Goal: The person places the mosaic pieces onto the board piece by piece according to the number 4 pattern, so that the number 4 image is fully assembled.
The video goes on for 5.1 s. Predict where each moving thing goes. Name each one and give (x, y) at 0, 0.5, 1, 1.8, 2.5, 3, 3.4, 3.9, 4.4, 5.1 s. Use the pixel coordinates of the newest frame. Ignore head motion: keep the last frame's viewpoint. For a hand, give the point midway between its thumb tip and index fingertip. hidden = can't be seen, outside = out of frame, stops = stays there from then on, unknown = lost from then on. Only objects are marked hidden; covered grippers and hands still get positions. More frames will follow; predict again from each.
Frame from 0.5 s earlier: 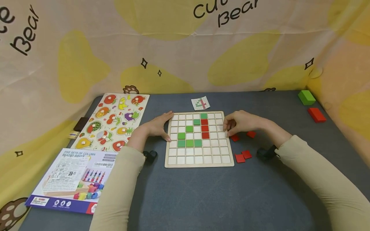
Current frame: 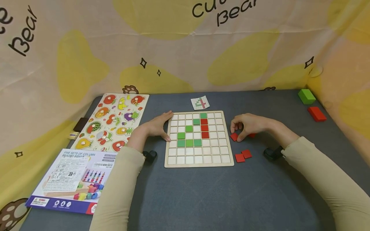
red square mosaic tile: (235, 137) (230, 130) (206, 140) stops
red square mosaic tile: (251, 135) (251, 135) (251, 135) (251, 135) (250, 134) (239, 131) (211, 144) (206, 151) stops
right hand: (233, 138) (229, 129) (205, 139) (229, 132) (251, 134) (239, 131) (211, 144) (206, 151) (215, 151) (237, 158)

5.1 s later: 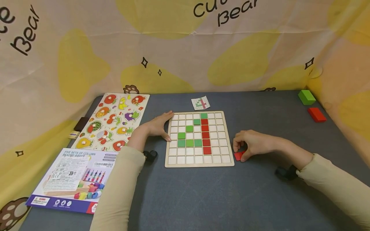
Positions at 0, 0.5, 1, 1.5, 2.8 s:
red square mosaic tile: (238, 156) (231, 148) (208, 157) stops
right hand: (237, 158) (229, 149) (206, 156) (206, 159) (244, 155)

